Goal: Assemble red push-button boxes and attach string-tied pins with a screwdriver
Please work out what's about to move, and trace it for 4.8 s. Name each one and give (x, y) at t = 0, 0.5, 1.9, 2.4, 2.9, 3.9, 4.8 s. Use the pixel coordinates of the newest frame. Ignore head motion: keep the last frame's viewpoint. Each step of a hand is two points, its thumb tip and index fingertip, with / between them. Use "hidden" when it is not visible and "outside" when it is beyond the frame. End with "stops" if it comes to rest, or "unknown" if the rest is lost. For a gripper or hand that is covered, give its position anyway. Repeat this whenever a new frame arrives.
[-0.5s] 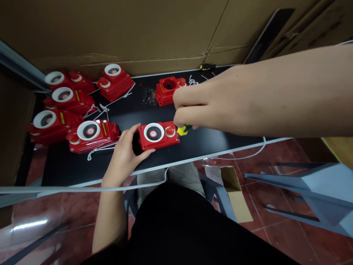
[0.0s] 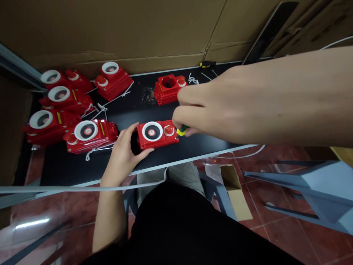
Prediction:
green and yellow screwdriver: (183, 130) (233, 82) (201, 122) (201, 122) (201, 122) (206, 116) (189, 98)
small metal screw: hidden hidden (177, 109) (178, 112) (170, 119) (170, 122) (170, 124)
left hand: (151, 147)/(139, 124) (151, 147)/(139, 124) (151, 150)/(136, 127) (149, 150)/(135, 129) (150, 151)/(135, 131) (153, 150)/(139, 130) (154, 151)/(142, 130)
right hand: (193, 118)/(210, 120) (235, 94)/(230, 88) (177, 115)/(182, 111) (179, 114)/(179, 113) (173, 119)/(171, 122) (208, 120)/(206, 112) (189, 99)/(193, 84)

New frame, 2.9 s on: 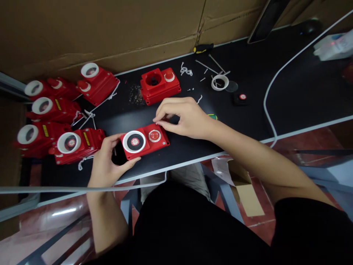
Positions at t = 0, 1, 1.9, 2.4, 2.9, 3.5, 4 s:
green and yellow screwdriver: (212, 118) (197, 116) (156, 107) (158, 115) (115, 126) (150, 108) (154, 104)
small metal screw: (156, 123) (158, 125) (145, 135) (146, 134) (130, 145) (150, 132) (150, 131)
right hand: (159, 123)/(157, 126) (201, 120)/(198, 111) (160, 106)/(163, 87) (174, 111)/(150, 118) (125, 135)/(136, 97) (162, 117)/(155, 96) (160, 115)/(151, 90)

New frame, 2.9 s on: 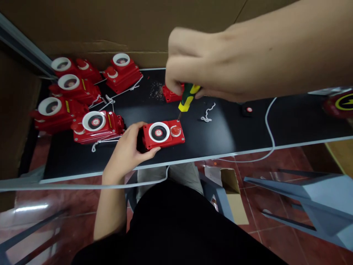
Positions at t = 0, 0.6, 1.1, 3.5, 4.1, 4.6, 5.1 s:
red push-button box with white-ringed dial: (164, 135) (163, 134) (163, 133) (162, 135) (164, 134) (171, 134) (168, 128)
green and yellow screwdriver: (188, 97) (190, 97) (193, 94) (186, 108) (197, 99) (212, 97) (246, 48)
small metal screw: (183, 139) (182, 138) (182, 138) (181, 142) (183, 139) (190, 134) (186, 122)
small metal screw: (178, 121) (178, 121) (178, 120) (180, 121) (183, 119) (183, 116) (174, 109)
right hand: (177, 112)/(199, 80) (191, 109)/(196, 87) (189, 107)/(191, 83) (188, 42)/(195, 59) (185, 78)/(212, 77) (213, 98)/(205, 90) outside/(260, 30)

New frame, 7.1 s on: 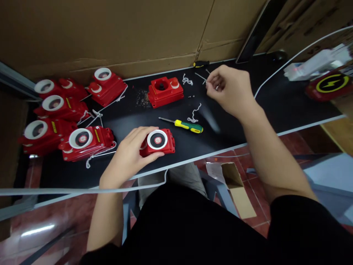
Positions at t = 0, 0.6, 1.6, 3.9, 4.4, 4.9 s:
green and yellow screwdriver: (185, 125) (185, 125) (207, 112) (185, 131) (177, 125) (180, 123)
small metal screw: (205, 82) (173, 147) (174, 146) (170, 151) stops
right hand: (205, 90)/(201, 90) (177, 148)/(169, 151) (214, 113)/(212, 105) (176, 119)/(179, 120) (177, 126)/(170, 121) (184, 124)/(173, 122)

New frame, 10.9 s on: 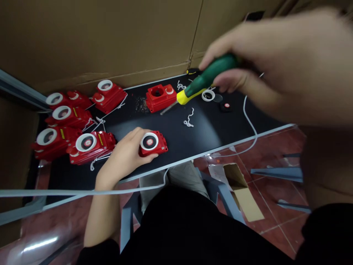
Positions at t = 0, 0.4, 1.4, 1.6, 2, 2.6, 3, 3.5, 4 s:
small metal screw: hidden hidden hidden (208, 95) (167, 129) (158, 134) (157, 135) stops

